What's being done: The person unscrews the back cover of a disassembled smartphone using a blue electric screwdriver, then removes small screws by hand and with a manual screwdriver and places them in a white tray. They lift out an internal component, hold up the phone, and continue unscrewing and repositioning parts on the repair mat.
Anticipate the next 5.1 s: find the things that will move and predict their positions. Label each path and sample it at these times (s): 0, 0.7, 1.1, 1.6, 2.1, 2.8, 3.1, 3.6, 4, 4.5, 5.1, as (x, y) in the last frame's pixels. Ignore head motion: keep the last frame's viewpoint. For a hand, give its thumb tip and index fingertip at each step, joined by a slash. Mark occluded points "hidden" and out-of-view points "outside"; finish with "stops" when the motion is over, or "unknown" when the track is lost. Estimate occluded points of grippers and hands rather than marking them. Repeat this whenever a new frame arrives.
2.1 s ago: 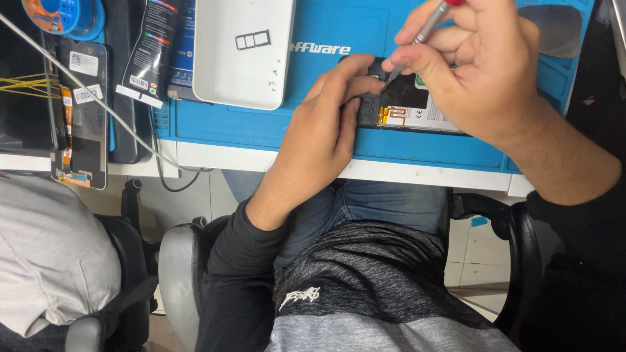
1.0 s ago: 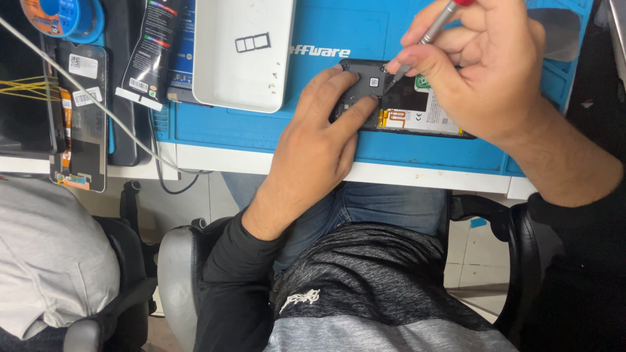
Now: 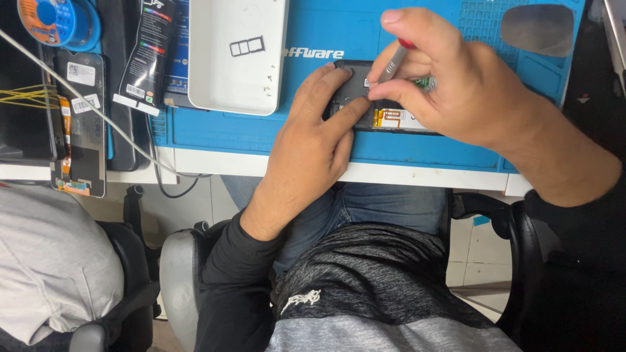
silver screwdriver with red cap: (391, 68) (391, 70) (387, 74) (386, 69) (451, 32) (473, 39) (466, 55) (455, 64) (461, 63) (456, 58) (396, 93)
left hand: (345, 125)/(366, 96) (264, 80)/(264, 72) (267, 67)/(257, 65) (252, 66)/(246, 65) (265, 53)/(255, 37) (374, 101)/(355, 70) (375, 105)/(354, 73) (377, 102)/(359, 70) (375, 104)/(356, 72) (378, 102)/(353, 72) (359, 134)/(369, 99)
right hand: (371, 91)/(383, 19) (388, 85)/(384, 37) (381, 87)/(366, 46) (372, 91)/(368, 37) (427, 47)/outside (444, 59)/outside (433, 69)/outside (419, 70)/outside (422, 69)/outside (417, 70)/outside (375, 112)/(380, 58)

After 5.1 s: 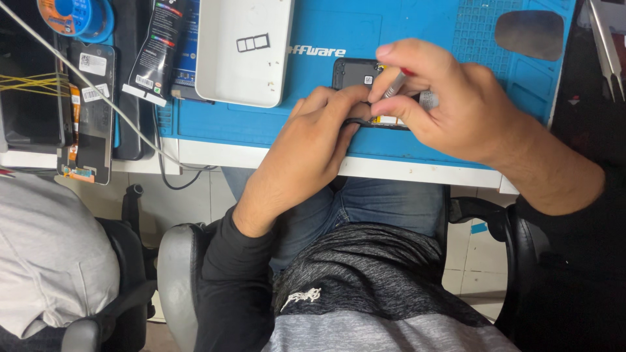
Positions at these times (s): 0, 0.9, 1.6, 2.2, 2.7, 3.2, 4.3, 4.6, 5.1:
silver screwdriver with red cap: (394, 87) (396, 100) (381, 89) (481, 27) (464, 15) outside (408, 25) (398, 22) (393, 22)
left hand: (358, 128)/(369, 93) (269, 63)/(267, 60) (344, 100)/(335, 78) (366, 87)/(351, 61) (372, 64)/(360, 38) (351, 55)/(369, 2) outside (247, 32)/(259, 17) (273, 51)/(271, 47)
right hand: (374, 106)/(380, 51) (376, 126)/(373, 88) (377, 114)/(375, 53) (442, 54)/outside (429, 34)/outside (406, 7)/outside (391, 35)/outside (384, 39)/outside (382, 37)/(376, 7)

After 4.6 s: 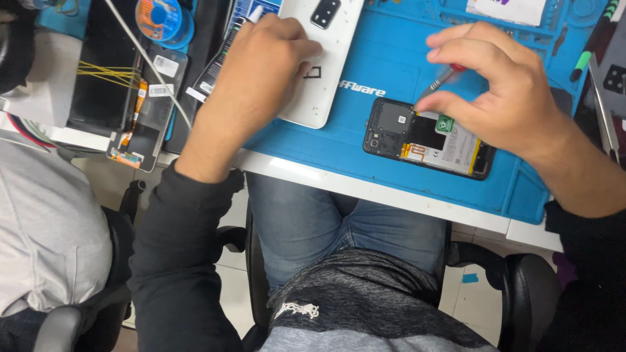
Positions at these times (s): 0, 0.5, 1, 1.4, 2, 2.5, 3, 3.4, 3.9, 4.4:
silver screwdriver with red cap: (439, 83) (433, 82) (428, 81) (419, 91) (485, 44) (493, 46) (488, 44) (450, 44) (411, 64) (429, 49)
left hand: (304, 67)/(318, 57) (322, 86)/(321, 82) (323, 89)/(318, 87) (327, 68)/(324, 51) (399, 100)/(393, 85) (399, 97)/(390, 78) (400, 93)/(388, 74) (387, 95)/(389, 71) (366, 124)/(381, 80) (366, 123)/(379, 83)
right hand: (424, 94)/(430, 55) (422, 92)/(421, 68) (425, 90)/(415, 53) (423, 101)/(409, 62) (464, 68)/outside (465, 67)/outside (456, 57)/outside (435, 56)/(477, 11) (399, 78)/(414, 22) (417, 57)/(444, 25)

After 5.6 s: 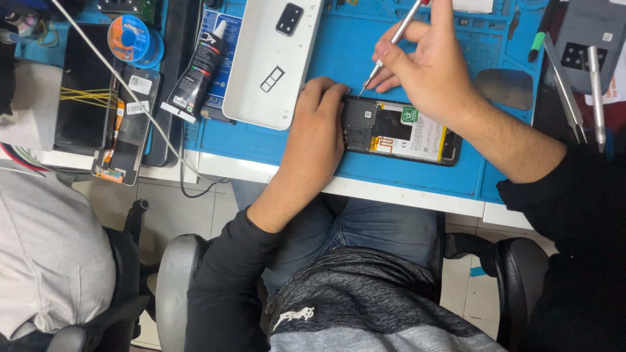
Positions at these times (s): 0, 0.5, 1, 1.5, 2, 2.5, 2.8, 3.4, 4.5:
silver screwdriver with red cap: (393, 43) (394, 39) (402, 28) (401, 33) (400, 36) (392, 42) (370, 51) (357, 61) (397, 36)
left hand: (336, 111)/(344, 87) (339, 111)/(343, 99) (334, 103)/(341, 87) (343, 88)/(335, 78) (346, 89)/(336, 77) (346, 91)/(338, 78) (333, 114)/(339, 85) (333, 119)/(337, 87) (341, 106)/(346, 96)
right hand: (385, 47)/outside (382, 47)/outside (389, 34)/outside (388, 41)/outside (382, 47)/outside (373, 56)/outside (359, 64)/(377, 8) (345, 77)/(356, 26) (385, 39)/outside

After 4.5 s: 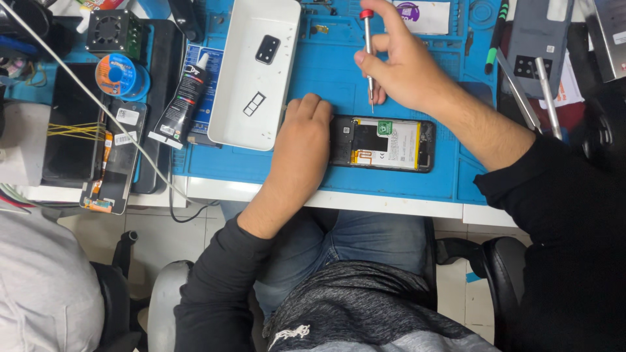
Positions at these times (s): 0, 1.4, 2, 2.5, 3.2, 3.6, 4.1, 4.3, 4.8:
silver screwdriver with red cap: (369, 57) (342, 54) hidden hidden (372, 54) stops
black camera lens cover: (267, 49) (267, 49) (283, 58) (305, 70) (357, 111) (333, 120) (341, 133) (344, 144) (361, 168)
green and black brush: (497, 34) (497, 34) (497, 34) (497, 34) (497, 34) (497, 34) (496, 35) (575, 30) (401, 208)
left hand: (323, 123)/(327, 113) (232, 114)/(238, 94) (267, 41)/(276, 24) (290, 74)/(291, 47) (368, 130)/(365, 84) (310, 124)/(339, 76) (309, 136)/(336, 103) (311, 153)/(346, 109) (327, 171)/(371, 137)
right hand: (358, 60)/(361, 6) (321, 111)/(317, 100) (336, 81)/(331, 76) unknown

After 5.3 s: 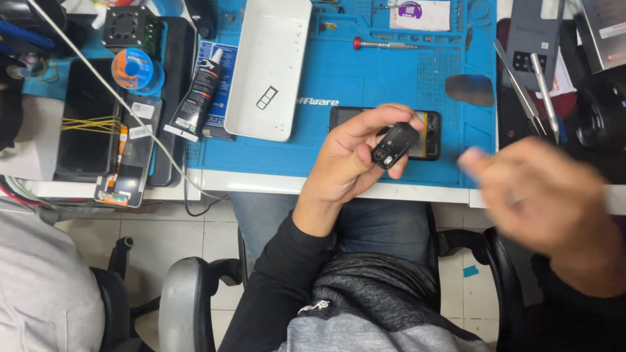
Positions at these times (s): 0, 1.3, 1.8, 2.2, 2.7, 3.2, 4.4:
black camera lens cover: (395, 146) (359, 105) (348, 106) (359, 107) (353, 104) (350, 112) (357, 115)
left hand: (358, 149)/(401, 121) (340, 110)/(354, 75) (315, 97)/(356, 80) (337, 116)/(356, 77) (353, 122)/(349, 90) (336, 111)/(339, 99) (359, 133)/(349, 89)

